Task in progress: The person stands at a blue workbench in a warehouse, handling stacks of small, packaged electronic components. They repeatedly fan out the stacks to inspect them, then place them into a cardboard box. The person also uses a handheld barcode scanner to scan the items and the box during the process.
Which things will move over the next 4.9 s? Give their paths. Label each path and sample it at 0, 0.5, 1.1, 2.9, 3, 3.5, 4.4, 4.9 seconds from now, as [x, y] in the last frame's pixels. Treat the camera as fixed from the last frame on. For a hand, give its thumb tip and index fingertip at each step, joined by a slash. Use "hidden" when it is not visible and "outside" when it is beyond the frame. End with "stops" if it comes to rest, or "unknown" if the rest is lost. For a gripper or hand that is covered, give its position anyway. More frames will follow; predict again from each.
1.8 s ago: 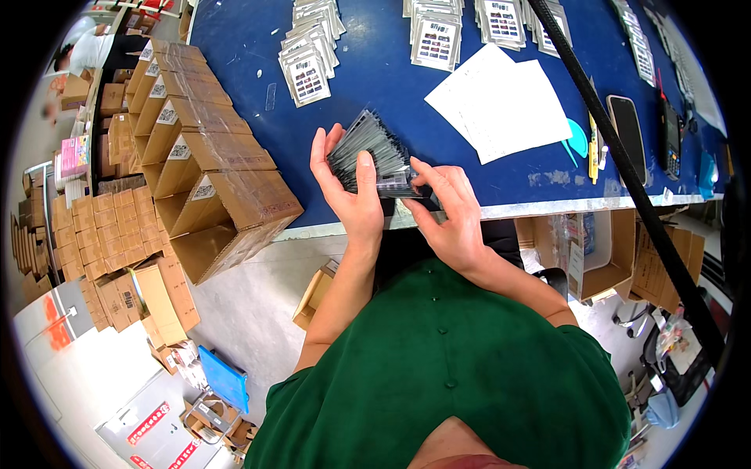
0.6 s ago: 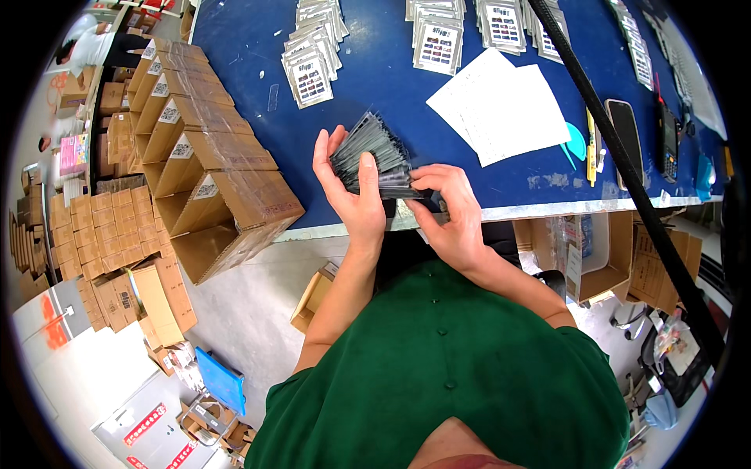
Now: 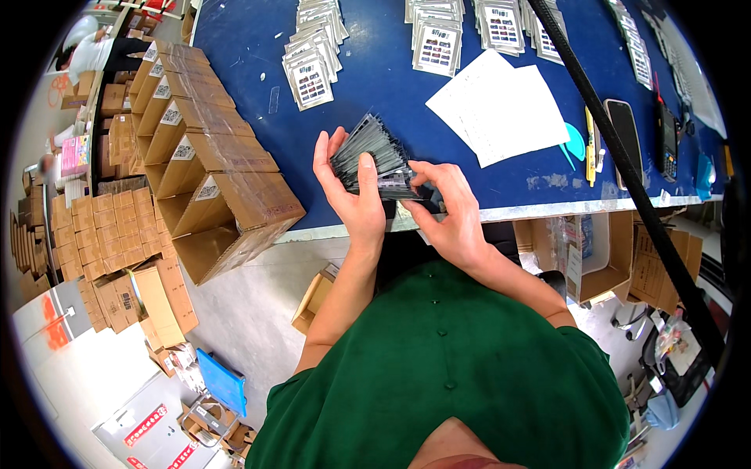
right hand: [409, 204]/[412, 166] [410, 202]/[415, 180] [408, 204]/[416, 190] [407, 199]/[412, 184] [408, 199]/[413, 184] [404, 194]/[406, 153] [402, 200]/[407, 180] [401, 198]/[401, 152]

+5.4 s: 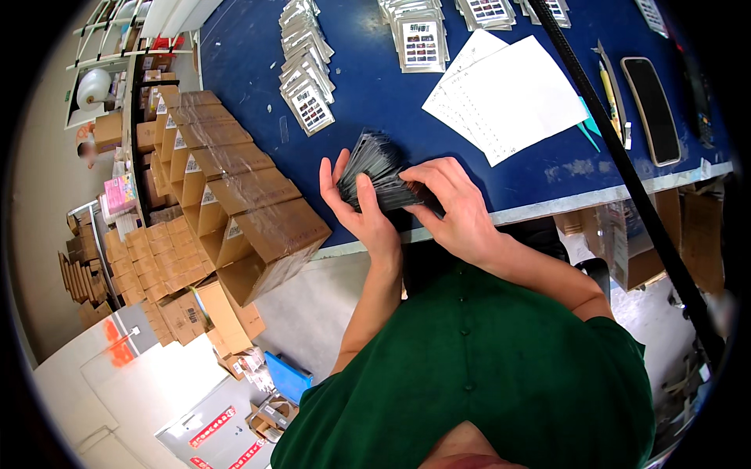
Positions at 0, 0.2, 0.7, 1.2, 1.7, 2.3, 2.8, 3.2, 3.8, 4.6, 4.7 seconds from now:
right hand: [415, 207]/[409, 178] [413, 205]/[412, 181] [416, 205]/[413, 183] [414, 206]/[401, 156] [414, 205]/[403, 165] [412, 203]/[409, 181] [410, 203]/[411, 181] [409, 205]/[404, 163] [409, 204]/[406, 176] [406, 206]/[399, 150] [406, 206]/[398, 152]

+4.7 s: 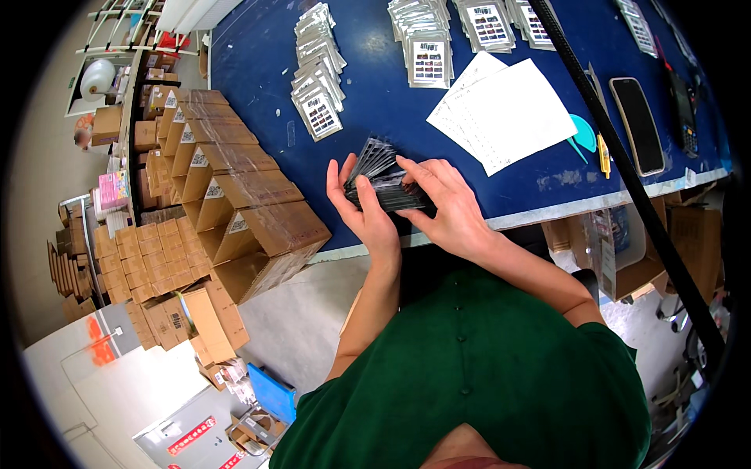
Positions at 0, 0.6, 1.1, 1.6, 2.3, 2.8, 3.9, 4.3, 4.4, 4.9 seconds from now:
stack of small silver packets: [384, 181] [386, 178] [388, 180] [389, 178] [403, 174] [419, 199] [232, 148] [243, 138] [237, 130] hidden
left hand: [358, 180]/[336, 160] [357, 179]/[335, 159] [357, 181]/[336, 160] [359, 180]/[337, 159] [412, 199]/[353, 161] [410, 234]/[377, 191] [217, 142]/[227, 136] [228, 132]/[243, 118] [217, 128]/[231, 113] [181, 109]/[184, 93]
right hand: [406, 212]/[402, 160] [408, 208]/[405, 169] [405, 205]/[407, 174] [408, 206]/[393, 141] [419, 192]/[398, 158] [424, 216]/[409, 180] [306, 159]/[302, 137] [350, 157]/[342, 135] [372, 149]/[364, 126] [660, 118]/[659, 128]

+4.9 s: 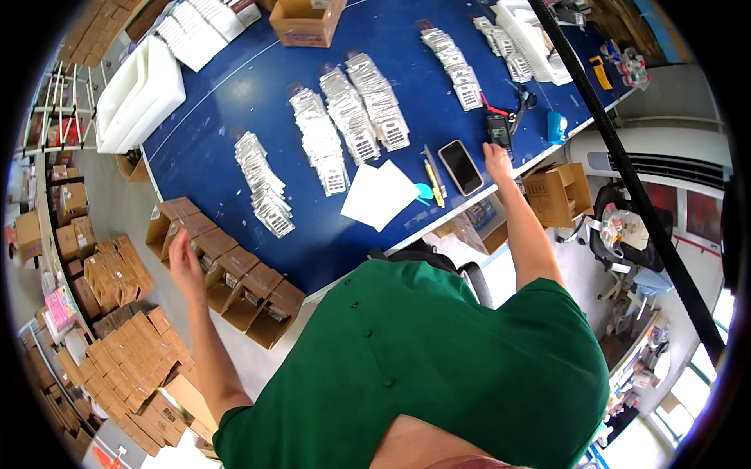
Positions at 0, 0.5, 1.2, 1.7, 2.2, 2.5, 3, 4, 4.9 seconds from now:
black handheld barcode scanner: [499, 134] [492, 138] [338, 171] [173, 268] [160, 249] [162, 252] [161, 261] [238, 220] [412, 148]
left hand: [188, 244]/[186, 232] [267, 258]/[267, 246] [233, 258]/[233, 245] [154, 249]/[157, 238] [140, 197]/[163, 186] [147, 198]/[159, 189] [167, 213]/[165, 207] [223, 300]/[225, 297] [194, 283]/[198, 282]
right hand: [482, 144]/[485, 146] [494, 133]/[493, 137] [375, 182]/[353, 164] [193, 265]/[190, 250] [174, 247]/[174, 241] [176, 248]/[176, 242] [163, 256]/[175, 246] [231, 195]/[235, 199] [437, 108]/[398, 126]

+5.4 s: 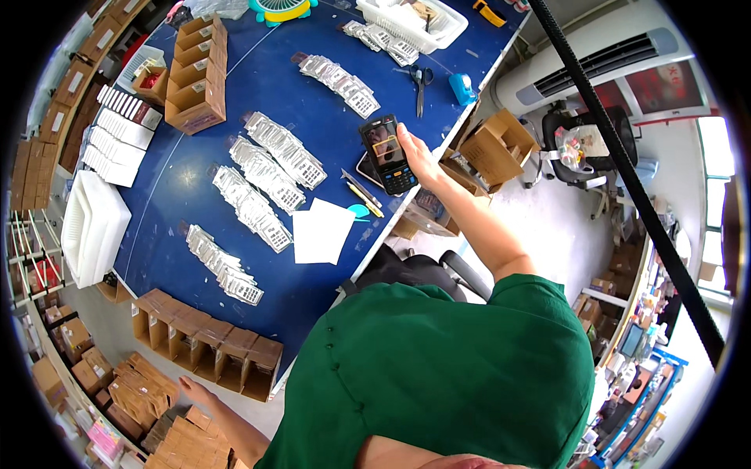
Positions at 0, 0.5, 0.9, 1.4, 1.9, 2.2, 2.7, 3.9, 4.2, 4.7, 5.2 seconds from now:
black handheld barcode scanner: [388, 155] [413, 139] [418, 133] stops
stack of small silver packets: [339, 83] [339, 83] [339, 83] [339, 83] [329, 78] [326, 87] [325, 87] [333, 97] [319, 128] [300, 244] [297, 281]
single silver packet with printed label: hidden hidden hidden hidden hidden hidden [338, 85] [338, 85] [354, 85] [345, 90] [286, 279]
left hand: [180, 374]/[177, 375] [196, 336]/[181, 329] [269, 291]/[261, 279] [227, 264]/[225, 256] [276, 83]/[273, 75] [298, 59]/[290, 64] [324, 70]/[306, 76] [334, 108]/[318, 94] [318, 142]/[296, 126] [303, 257]/[276, 247] [302, 286]/[278, 282]
right hand: [402, 125]/[386, 136] [412, 118]/[411, 126] [411, 121]/[415, 117] [359, 184]/[355, 172] [342, 122]/[361, 87] [343, 118]/[360, 86] [322, 105]/[343, 77] [337, 88]/[337, 76] [343, 90]/[346, 79] [331, 97]/[336, 86] [280, 283]/[277, 273]

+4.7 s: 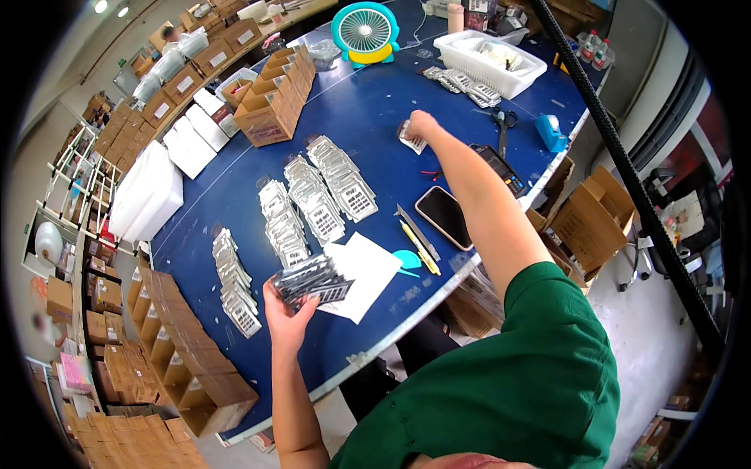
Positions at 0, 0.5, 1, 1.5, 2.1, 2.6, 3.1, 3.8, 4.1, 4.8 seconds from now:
stack of small silver packets: [311, 284] [302, 329] [289, 345] [286, 338] [293, 337] [291, 339] [289, 343] [283, 339] [289, 336] [285, 344]
single silver packet with printed label: [412, 137] [286, 326] hidden hidden hidden hidden hidden hidden hidden hidden
left hand: [310, 302]/[281, 279] [305, 345]/[278, 329] [278, 347]/[252, 333] [269, 342]/[248, 333] [271, 339]/[264, 333] [263, 343]/[254, 332] [266, 343]/[262, 337] [267, 341]/[258, 336] [271, 338]/[264, 333] [283, 346]/[259, 341]
right hand: [396, 143]/[402, 133] [274, 326]/[279, 317] [307, 348]/[279, 338] [302, 352]/[272, 328] [285, 343]/[285, 306] [282, 322]/[279, 305] [278, 332]/[273, 312] [271, 336]/[262, 312] [279, 323]/[273, 305] [332, 362]/[317, 348]

